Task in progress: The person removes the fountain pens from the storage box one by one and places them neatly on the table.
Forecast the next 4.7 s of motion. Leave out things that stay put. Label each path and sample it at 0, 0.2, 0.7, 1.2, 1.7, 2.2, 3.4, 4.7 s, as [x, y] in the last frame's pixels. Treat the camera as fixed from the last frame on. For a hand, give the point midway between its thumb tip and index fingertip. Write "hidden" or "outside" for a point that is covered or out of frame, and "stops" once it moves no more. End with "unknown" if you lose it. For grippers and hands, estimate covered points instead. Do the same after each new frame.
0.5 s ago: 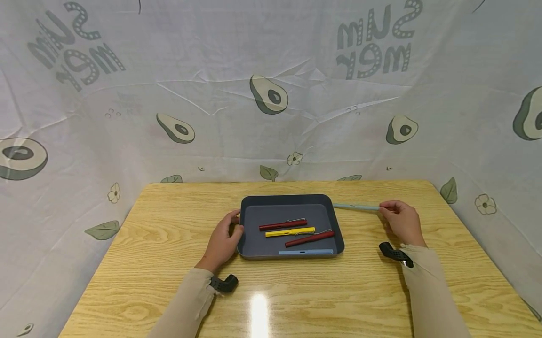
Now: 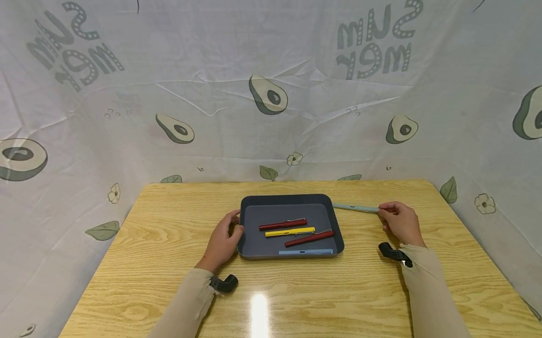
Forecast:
right hand: [384, 208] [384, 208] [383, 200] [372, 196] [361, 199] [354, 200] [344, 204] [302, 216]

